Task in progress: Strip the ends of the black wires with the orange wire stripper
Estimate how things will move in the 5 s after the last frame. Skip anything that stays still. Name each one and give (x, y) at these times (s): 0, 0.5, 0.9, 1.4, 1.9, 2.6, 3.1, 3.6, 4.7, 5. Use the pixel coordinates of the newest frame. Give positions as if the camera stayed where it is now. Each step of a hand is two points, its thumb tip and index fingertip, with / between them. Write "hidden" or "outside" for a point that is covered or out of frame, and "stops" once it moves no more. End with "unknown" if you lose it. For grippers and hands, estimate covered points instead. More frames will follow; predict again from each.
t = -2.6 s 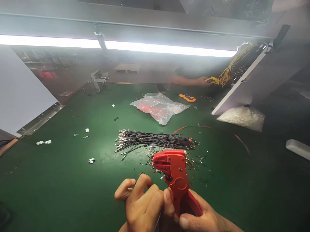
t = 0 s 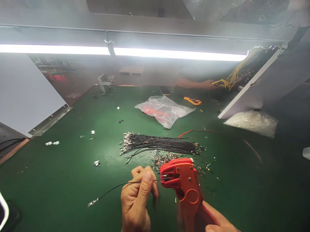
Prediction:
orange wire stripper: (190, 193) (190, 197) (192, 194) (194, 189) (194, 185) (193, 186) (198, 182) (199, 186) (194, 193) (193, 194)
black wire with metal terminal: (127, 183) (124, 182) (125, 182) (131, 182) (130, 172) (134, 169) (135, 183) (135, 187) (135, 202) (134, 204)
left hand: (146, 172)/(156, 205) (148, 173)/(152, 207) (150, 173)/(155, 208) (153, 172)/(159, 198) (149, 167)/(151, 181) (149, 162)/(151, 161) (159, 174)/(159, 167) (160, 176)/(162, 174) (157, 179)/(163, 181) (154, 180)/(161, 186)
right hand: outside/(179, 226) outside/(173, 212) unknown

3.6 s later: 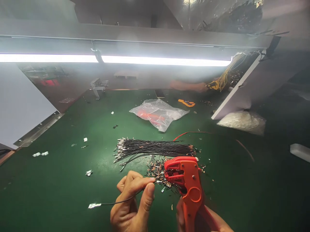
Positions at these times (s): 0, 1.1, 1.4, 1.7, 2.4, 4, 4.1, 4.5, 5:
orange wire stripper: (193, 192) (189, 200) (188, 201) (187, 201) (184, 203) hidden (201, 187) (172, 223) (167, 224)
black wire with metal terminal: (126, 200) (126, 217) (125, 219) (118, 217) (118, 200) (114, 210) (112, 212) (134, 222) hidden
left hand: (152, 186)/(154, 183) (149, 189)/(156, 191) (147, 190)/(153, 197) (145, 189)/(152, 197) (145, 184)/(151, 194) (139, 180)/(144, 181) (137, 180)/(142, 180) (152, 186)/(156, 188) (174, 197)/(177, 198)
right hand: outside/(178, 221) outside/(176, 230) unknown

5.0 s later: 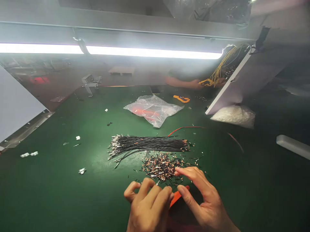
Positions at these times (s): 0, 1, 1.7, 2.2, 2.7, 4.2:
black wire with metal terminal: hidden hidden hidden hidden (145, 196) (142, 180)
left hand: (165, 189)/(169, 191) (168, 193)/(171, 197) (164, 192)/(169, 192) (158, 185)/(165, 196) (160, 183)/(166, 194) (159, 179)/(163, 185)
right hand: (180, 187)/(174, 175) (179, 187)/(174, 191) (172, 182)/(170, 186) (171, 175)/(169, 178) (171, 190)/(162, 186) (175, 186)/(166, 187)

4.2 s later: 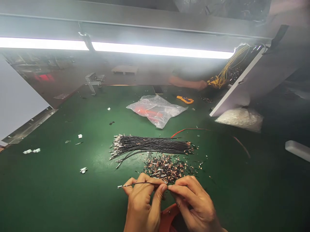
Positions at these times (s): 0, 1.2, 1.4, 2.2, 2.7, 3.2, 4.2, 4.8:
orange wire stripper: (167, 218) (167, 218) (167, 218) (163, 222) (183, 186) (179, 189) (174, 193) (176, 200)
black wire with metal terminal: (144, 183) (152, 185) (142, 176) (113, 165) (97, 170) (97, 198) (119, 213) (142, 219)
left hand: (162, 183)/(166, 190) (159, 183)/(165, 193) (156, 180)/(158, 185) (134, 164)/(133, 179) (124, 164)/(126, 173) (133, 183)/(139, 185) (154, 194)/(157, 200) (155, 206)/(165, 212)
right hand: (179, 191)/(170, 191) (180, 187)/(173, 192) (183, 184)/(178, 187) (187, 231)/(173, 199) (201, 212)/(186, 180) outside/(170, 213) outside/(160, 219) outside

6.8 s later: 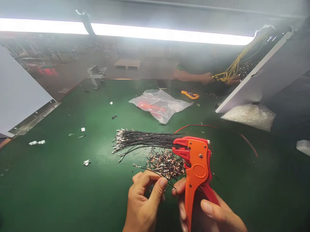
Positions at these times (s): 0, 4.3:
black wire with metal terminal: (155, 173) (130, 168)
left hand: (165, 179)/(166, 188) (145, 163)/(146, 178)

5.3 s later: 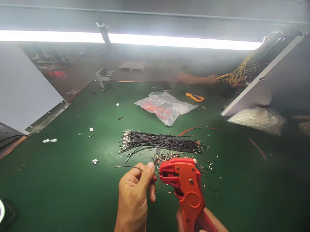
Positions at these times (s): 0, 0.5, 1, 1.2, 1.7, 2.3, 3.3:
orange wire stripper: hidden hidden (206, 174) (194, 188) (164, 230) (174, 228) (174, 228)
black wire with metal terminal: (138, 168) (138, 168) (130, 169) (125, 167) (141, 168) (160, 193) (162, 213)
left hand: (157, 162)/(153, 182) (155, 162)/(152, 183) (143, 160)/(144, 176) (141, 159)/(142, 171) (164, 164)/(160, 180) (187, 189)/(183, 206) (185, 200)/(187, 210)

